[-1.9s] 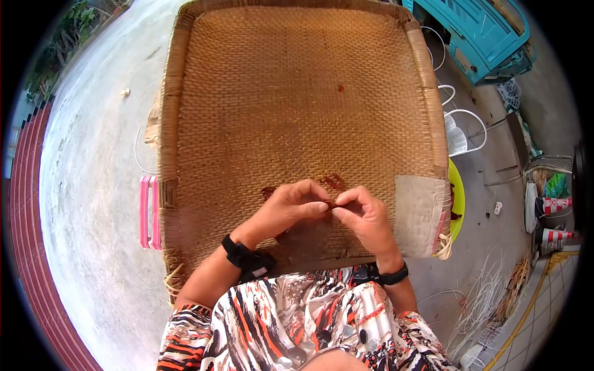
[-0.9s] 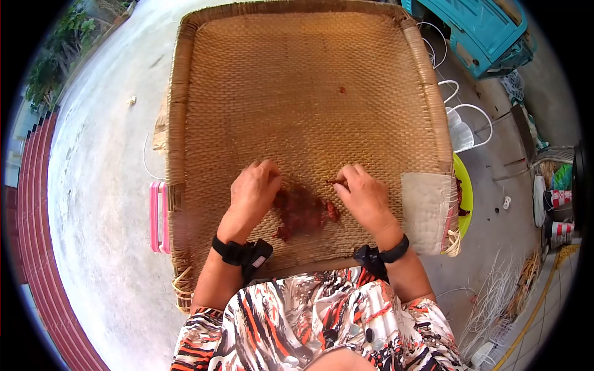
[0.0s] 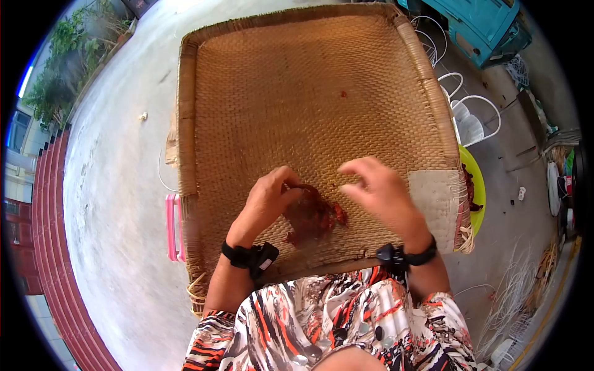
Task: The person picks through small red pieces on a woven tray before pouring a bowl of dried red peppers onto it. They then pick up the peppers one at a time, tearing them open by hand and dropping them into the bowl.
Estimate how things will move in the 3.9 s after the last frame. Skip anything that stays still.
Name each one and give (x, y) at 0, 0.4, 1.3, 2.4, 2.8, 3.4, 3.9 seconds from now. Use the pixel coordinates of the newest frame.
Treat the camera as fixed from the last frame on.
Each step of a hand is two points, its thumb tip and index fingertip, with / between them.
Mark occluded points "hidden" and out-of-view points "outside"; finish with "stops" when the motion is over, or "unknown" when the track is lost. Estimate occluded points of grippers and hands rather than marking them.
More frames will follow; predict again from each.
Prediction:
left hand: (297, 194)/(294, 185) (302, 174)/(298, 174) (288, 212)/(281, 201) (319, 206)/(319, 193) (315, 220)/(318, 209) (314, 214)/(316, 203) (320, 223)/(327, 209)
right hand: (346, 188)/(347, 170) (306, 175)/(306, 165) (457, 142)/(457, 141) (395, 164)/(393, 154) (466, 163)/(474, 156) (339, 216)/(341, 205) (453, 166)/(459, 154)

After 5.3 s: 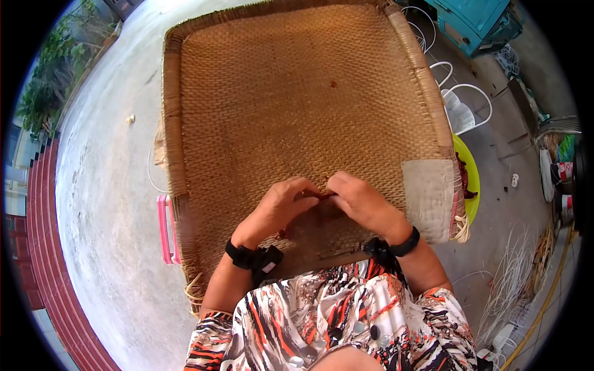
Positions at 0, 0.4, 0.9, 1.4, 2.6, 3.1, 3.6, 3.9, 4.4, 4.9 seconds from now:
left hand: (313, 205)/(315, 195) (309, 214)/(317, 203) (313, 225)/(313, 210) (311, 204)/(314, 199) (289, 192)/(297, 178) (291, 185)/(290, 180) (292, 187)/(293, 183) (294, 183)/(293, 182) (304, 196)/(300, 182) (299, 194)/(295, 186)
right hand: (336, 197)/(336, 193) (462, 155)/(466, 150) (340, 216)/(334, 207) (326, 215)/(324, 206) (446, 153)/(454, 143) (308, 194)/(308, 177) (314, 201)/(308, 185) (316, 197)/(312, 187) (332, 168)/(331, 164) (457, 152)/(468, 144)

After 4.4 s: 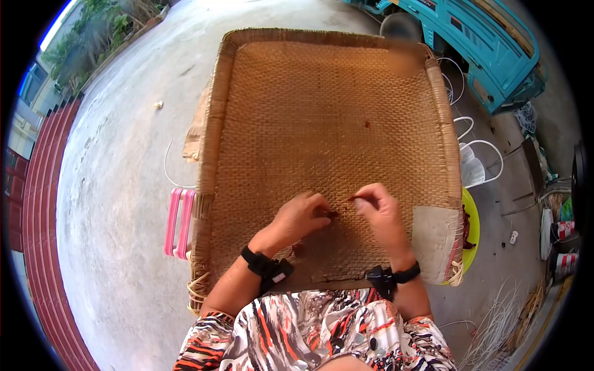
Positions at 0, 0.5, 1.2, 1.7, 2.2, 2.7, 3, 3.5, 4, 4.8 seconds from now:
small red pepper scrap: hidden hidden hidden (311, 231) (311, 231) (311, 231) (320, 226) (336, 217) (375, 207) hidden
left hand: (325, 220)/(324, 208) (320, 218)/(319, 210) (344, 221)/(341, 217) (325, 205)/(327, 201) (332, 209)/(333, 202) (310, 216)/(306, 208) (308, 236)/(307, 225) (329, 224)/(328, 217) (311, 229)/(308, 218) (306, 249)/(309, 239)
right hand: (358, 201)/(357, 197) (465, 204)/(475, 198) (352, 218)/(351, 217) (472, 214)/(477, 211) (347, 220)/(350, 216) (431, 199)/(424, 202) (486, 220)/(483, 213) (349, 226)/(351, 215) (380, 209)/(379, 205) (431, 209)/(434, 201)

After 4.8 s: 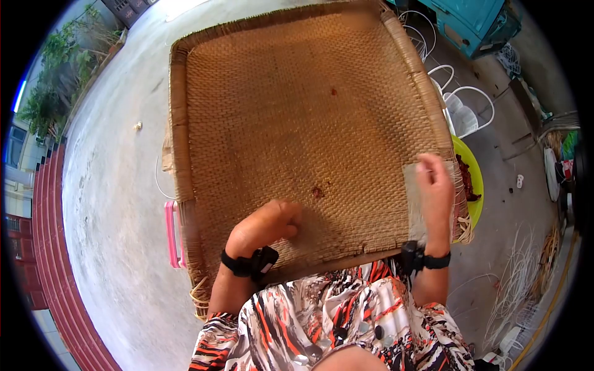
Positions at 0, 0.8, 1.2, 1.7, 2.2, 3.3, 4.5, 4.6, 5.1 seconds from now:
yellow-green plastic bowl: (470, 181) (470, 181) (470, 181) (470, 181) (470, 181) (503, 169) (337, 25) (337, 21) outside
heap of dried red peppers: (466, 179) (466, 179) (466, 179) (466, 179) (466, 179) (501, 166) (314, 144) (308, 149) (307, 149)
small red pepper scrap: hidden (313, 191) (309, 190) (382, 170) hidden hidden hidden hidden hidden
left hand: (293, 234)/(294, 223) (297, 197)/(307, 184) (289, 197)/(297, 187) (294, 201)/(299, 191) (297, 201)/(300, 191) (296, 202)/(299, 192) (273, 181)/(269, 166) (263, 182)/(261, 165) (269, 161)/(244, 134)
right hand: (419, 166)/(421, 156) (324, 195)/(325, 184) (317, 197)/(315, 185) (383, 170)/(383, 168) (484, 182)/(493, 174) (501, 217)/(502, 213) (428, 139)/(449, 116) (429, 140)/(460, 111) (411, 138)/(422, 114)

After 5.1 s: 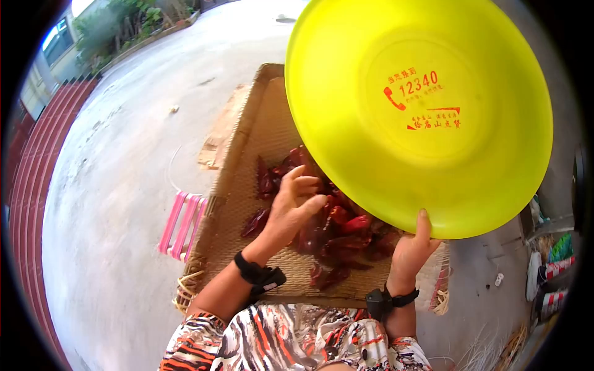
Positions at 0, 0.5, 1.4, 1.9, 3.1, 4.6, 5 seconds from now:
yellow-green plastic bowl: (420, 104) (290, 84) (179, 218) (192, 224) (183, 215) stops
short dried red pepper: hidden hidden hidden hidden hidden (192, 190) (205, 187)
left hand: (321, 197)/(304, 168) (230, 181)/(228, 169) (158, 263)/(158, 260) (176, 271)/(180, 269) (272, 203)/(267, 199) (215, 177)/(191, 166) (278, 198)/(276, 184)
right hand: (424, 212)/(436, 199) (393, 206)/(379, 193) (379, 205)/(368, 196) (374, 204)/(368, 198) (361, 218)/(360, 211) (345, 225)/(348, 210) (339, 226)/(342, 216)

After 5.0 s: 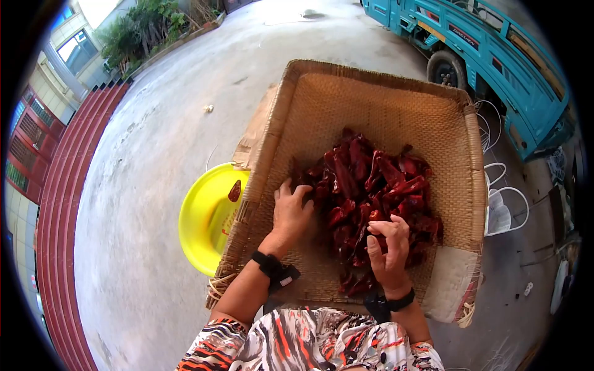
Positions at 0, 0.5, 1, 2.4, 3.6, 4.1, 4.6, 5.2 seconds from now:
broad dried red pepper: (297, 176) (324, 188) (338, 240) (351, 241) hidden hidden hidden hidden
long dried red pepper: hidden hidden hidden hidden (412, 217) (353, 235) (346, 234) (290, 174)
left hand: (310, 202)/(308, 188) (314, 210)/(314, 196) (325, 237)/(327, 226) (347, 246)/(348, 233) (249, 187)/(244, 175) (334, 249)/(334, 235) (330, 236)/(331, 231) (273, 191)/(281, 187)
right hand: (369, 236)/(373, 226) (370, 238)/(380, 220) (356, 243)/(348, 229) (356, 245)/(366, 223) (406, 217)/(413, 208) (366, 236)/(374, 227) (355, 241)/(365, 233) (386, 222)/(399, 208)

